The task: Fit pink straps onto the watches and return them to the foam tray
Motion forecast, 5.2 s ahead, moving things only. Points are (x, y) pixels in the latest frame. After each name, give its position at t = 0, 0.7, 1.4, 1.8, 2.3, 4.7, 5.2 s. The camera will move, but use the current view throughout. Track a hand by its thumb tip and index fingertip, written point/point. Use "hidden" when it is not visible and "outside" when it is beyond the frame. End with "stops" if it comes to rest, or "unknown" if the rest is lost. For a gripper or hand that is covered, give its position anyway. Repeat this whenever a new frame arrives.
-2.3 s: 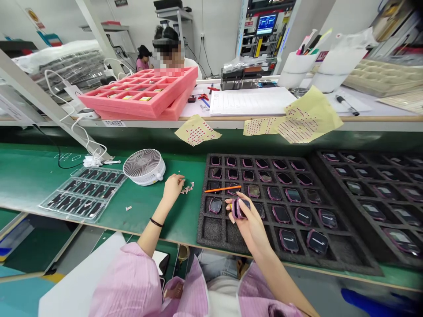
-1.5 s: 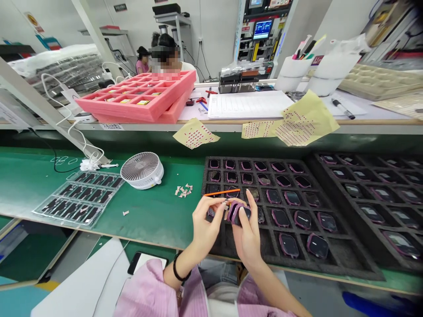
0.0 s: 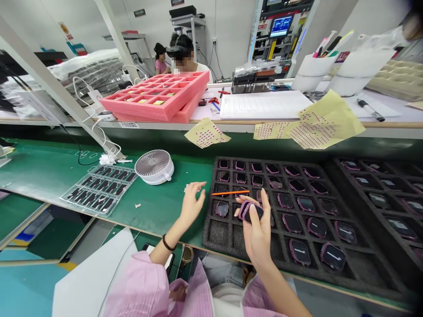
purple watch body: (245, 211) (239, 215) (238, 233) (237, 233) (238, 220) (263, 227) (264, 227)
purple watch body: (254, 211) (246, 214) (244, 229) (243, 229) (244, 218) (269, 230) (270, 230)
left hand: (205, 193)/(209, 186) (225, 203)/(227, 204) (238, 225)/(240, 230) (238, 229)/(236, 229) (241, 232)/(249, 207) unknown
right hand: (252, 204)/(260, 189) (245, 203)/(241, 189) (236, 213)/(230, 211) (235, 214)/(229, 213) (236, 212)/(245, 190) (265, 238)/(259, 216) (266, 240)/(260, 217)

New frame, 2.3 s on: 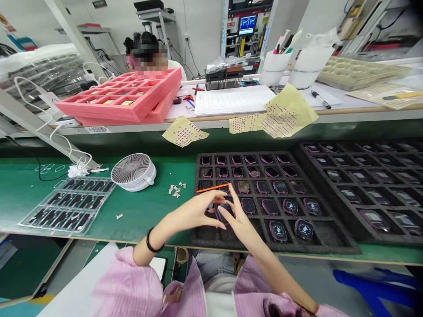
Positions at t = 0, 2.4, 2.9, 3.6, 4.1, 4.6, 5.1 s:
purple watch body: (221, 215) (237, 217) (237, 217) (239, 221) (238, 228) (242, 235) (231, 231)
purple watch body: (227, 211) (263, 219) (264, 219) (264, 221) (259, 226) (253, 234) (258, 227)
right hand: (218, 208)/(226, 185) (246, 227)/(240, 207) (247, 228)/(241, 208) (244, 232)/(238, 210) (240, 238)/(235, 215) (241, 243)/(234, 221) (253, 219)/(245, 205)

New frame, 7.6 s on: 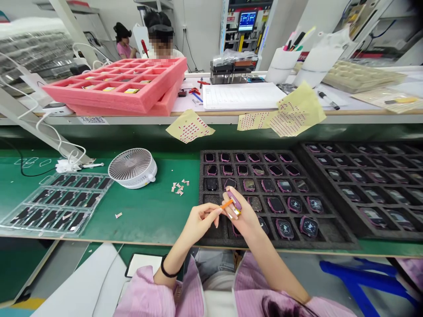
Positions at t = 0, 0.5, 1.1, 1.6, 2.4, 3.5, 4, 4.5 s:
orange pry stick: (223, 206) (214, 199) (187, 192) (198, 192) (232, 205) (182, 189) (210, 193) (235, 202)
purple watch body: (233, 202) (224, 202) (212, 201) stops
purple watch body: hidden hidden hidden (230, 202) (244, 198) (235, 201) stops
purple watch body: (255, 204) (255, 204) (255, 204) (255, 204) (255, 204) (255, 204) (251, 202) (256, 196)
left hand: (224, 208)/(225, 215) (222, 199)/(217, 208) (194, 194)/(190, 203) (197, 195)/(199, 197) (230, 205)/(232, 218) (187, 189)/(184, 198) (210, 194)/(212, 195) (234, 202)/(234, 206)
right hand: (229, 189)/(229, 195) (223, 192)/(222, 189) (210, 201)/(205, 196) (225, 200)/(229, 201) (239, 187)/(238, 190) (232, 197)/(229, 196) (245, 198)/(252, 203) (255, 189)/(254, 188)

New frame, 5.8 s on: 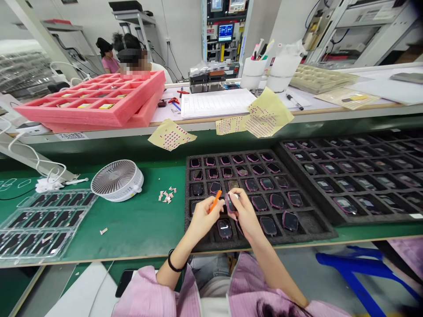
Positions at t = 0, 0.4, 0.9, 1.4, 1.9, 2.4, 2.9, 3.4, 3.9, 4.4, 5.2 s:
orange pry stick: (215, 202) (169, 197) (217, 203) (237, 206) (238, 207) (222, 204) (169, 196) (176, 199) (237, 214) (240, 208) (229, 208)
purple watch body: (231, 203) (239, 203) stops
purple watch body: (259, 203) (258, 201) (257, 200) (246, 202) (247, 204) (244, 203) (258, 198) (256, 202) stops
purple watch body: (277, 201) (277, 201) (277, 201) (277, 201) (277, 201) (277, 201) (277, 201) (276, 201) (261, 201) (251, 203) (242, 206)
left hand: (222, 200)/(217, 210) (173, 198)/(172, 202) (215, 204)/(216, 208) (237, 207)/(238, 221) (238, 209)/(239, 223) (235, 204)/(230, 216) (175, 196)/(175, 205) (181, 196)/(180, 197) (237, 213)/(243, 219) (239, 209)/(242, 221) (240, 208)/(235, 217)
right hand: (233, 193)/(232, 195) (245, 197)/(243, 195) (248, 196)/(252, 198) (242, 191)/(243, 196) (243, 192)/(242, 197) (240, 192)/(239, 196) (252, 192)/(251, 195) (271, 195)/(278, 200) (261, 190)/(260, 191) (246, 191)/(248, 194) (237, 197)/(236, 197)

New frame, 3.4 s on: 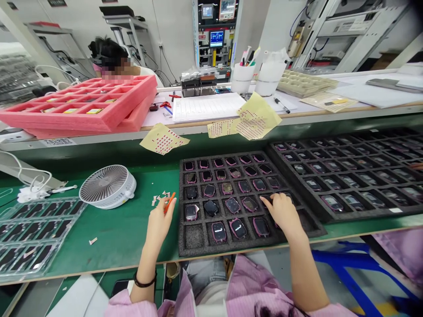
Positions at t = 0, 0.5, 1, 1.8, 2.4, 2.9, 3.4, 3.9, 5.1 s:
orange pry stick: (169, 203) (230, 216) (232, 211) (222, 211) (158, 203) (182, 204) (222, 212) (235, 210) (179, 200)
purple watch body: (268, 202) (253, 203) (241, 206) (234, 208) (269, 200) stops
purple watch body: (287, 199) (287, 199) (287, 199) (287, 199) (287, 199) (288, 198) (274, 196) (244, 205) (285, 187)
left hand: (174, 201)/(173, 201) (229, 215)/(236, 221) (232, 212)/(235, 224) (232, 210)/(228, 220) (162, 202)/(161, 206) (187, 201)/(185, 199) (220, 212)/(225, 220) (235, 212)/(234, 226) (188, 201)/(182, 211)
right hand: (264, 196)/(270, 201) (253, 192)/(251, 193) (238, 194)/(240, 196) (229, 199)/(229, 199) (264, 193)/(264, 196) (279, 191)/(288, 196) (272, 188)/(274, 189) (240, 193)/(240, 197) (271, 183)/(278, 183)

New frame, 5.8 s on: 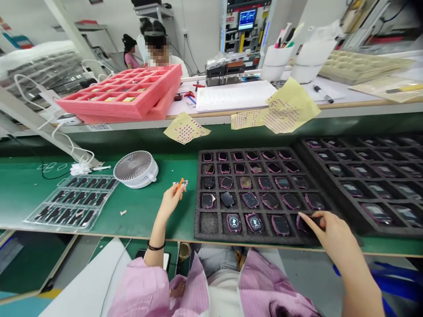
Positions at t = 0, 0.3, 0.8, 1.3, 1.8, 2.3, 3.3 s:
orange pry stick: (178, 187) (177, 187) (250, 213) (251, 209) (255, 211) (244, 207) (217, 201)
purple watch body: (305, 224) (305, 226) (269, 208) (264, 206) (264, 206) (258, 208) (311, 224)
left hand: (184, 186)/(185, 192) (182, 187)/(183, 193) (247, 213)/(246, 223) (250, 211)/(250, 225) (255, 212)/(254, 228) (254, 205)/(246, 216) (220, 204)/(223, 201)
right hand: (301, 221)/(304, 220) (294, 222)/(298, 220) (267, 197)/(266, 202) (258, 193)/(258, 199) (259, 196)/(252, 195) (256, 196)/(256, 200) (272, 218)/(280, 224)

